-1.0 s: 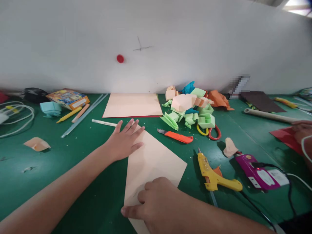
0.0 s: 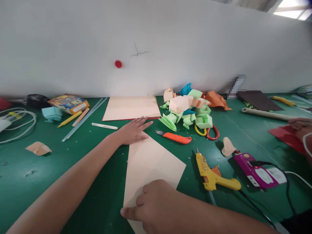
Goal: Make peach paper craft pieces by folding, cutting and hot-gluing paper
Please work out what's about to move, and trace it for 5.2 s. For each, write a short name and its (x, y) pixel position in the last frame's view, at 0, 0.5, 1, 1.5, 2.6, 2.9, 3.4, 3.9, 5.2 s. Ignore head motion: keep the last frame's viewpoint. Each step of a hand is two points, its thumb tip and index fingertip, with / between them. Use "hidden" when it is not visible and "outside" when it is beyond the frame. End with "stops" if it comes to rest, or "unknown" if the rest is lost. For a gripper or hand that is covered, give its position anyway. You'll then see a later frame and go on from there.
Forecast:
folded peach paper: (151, 166) (153, 169) (152, 175) (147, 175) (151, 171) (150, 171) (147, 173) stops
orange utility knife: (175, 137) (175, 137) (175, 137) (170, 136) (238, 170) (202, 156) (148, 156) stops
left hand: (148, 137)/(151, 122) (138, 142)/(137, 125) (129, 165)/(146, 160) (134, 172)/(144, 166) (135, 177)/(147, 167) (135, 175)/(146, 166) (129, 175)/(144, 169) (132, 176)/(144, 168) (134, 176)/(145, 168)
right hand: (138, 232)/(122, 216) (155, 221)/(142, 223) (180, 190)/(168, 193) (177, 140)/(169, 130) (234, 170)/(230, 167) (200, 159)/(195, 141) (152, 157)/(141, 150) stops

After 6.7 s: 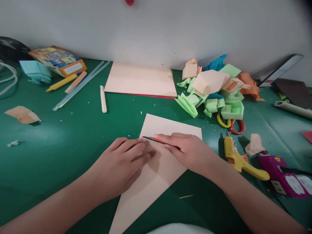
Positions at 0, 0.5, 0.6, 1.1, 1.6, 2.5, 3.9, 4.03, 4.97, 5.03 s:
orange utility knife: (162, 142) (163, 141) (163, 141) (163, 142) (165, 142) (167, 142) (170, 142) (171, 142) stops
right hand: (168, 144)/(153, 135) (169, 144)/(155, 135) (169, 144)/(155, 136) (170, 145)/(156, 136) (171, 144)/(157, 136) (173, 144)/(159, 137) (178, 144)/(163, 137) (179, 144)/(164, 137) (181, 143)/(166, 136) (182, 144)/(166, 137)

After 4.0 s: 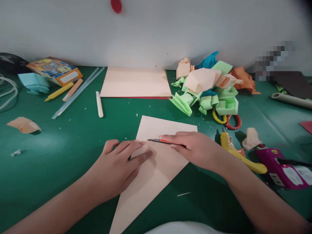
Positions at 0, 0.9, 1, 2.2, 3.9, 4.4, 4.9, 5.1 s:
orange utility knife: (167, 142) (169, 142) (169, 142) (179, 138) (179, 138) (179, 138) (178, 139) (176, 138)

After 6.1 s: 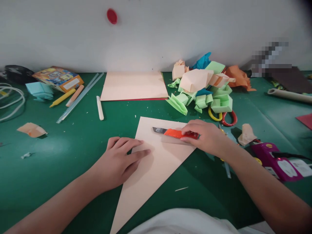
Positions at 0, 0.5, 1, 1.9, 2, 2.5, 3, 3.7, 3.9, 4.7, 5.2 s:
right hand: (183, 137)/(183, 137) (181, 136)/(182, 137) (182, 137)/(186, 139) (188, 132)/(182, 131) (187, 132)/(182, 133) (184, 132)/(187, 137) (210, 114)/(212, 120) (189, 128)/(189, 129) (182, 131)/(181, 135) (211, 112)/(213, 121) (226, 106)/(233, 115)

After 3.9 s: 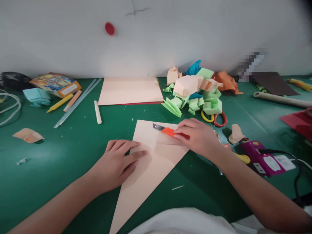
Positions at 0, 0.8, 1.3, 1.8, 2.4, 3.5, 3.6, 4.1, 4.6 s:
right hand: (177, 133)/(177, 136) (202, 114)/(204, 123) (216, 109)/(222, 116) (183, 134)/(181, 136) (182, 133)/(182, 136) (185, 133)/(180, 136) (184, 132)/(181, 137) (183, 128)/(178, 130) (192, 122)/(186, 123)

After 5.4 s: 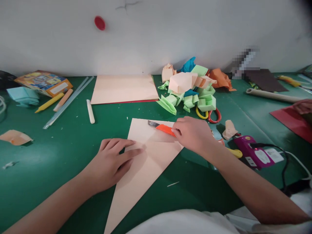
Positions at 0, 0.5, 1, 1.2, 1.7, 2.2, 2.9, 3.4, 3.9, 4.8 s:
orange utility knife: (167, 129) (167, 129) (167, 126) (168, 125) (167, 125) (168, 120) stops
right hand: (176, 129)/(178, 136) (178, 129)/(178, 133) (177, 123)/(178, 128) (179, 123)/(178, 126) (178, 124)/(178, 128) (178, 126)/(180, 126) (197, 112)/(201, 118) (194, 110)/(196, 117) (175, 122)/(174, 125) (189, 113)/(190, 116)

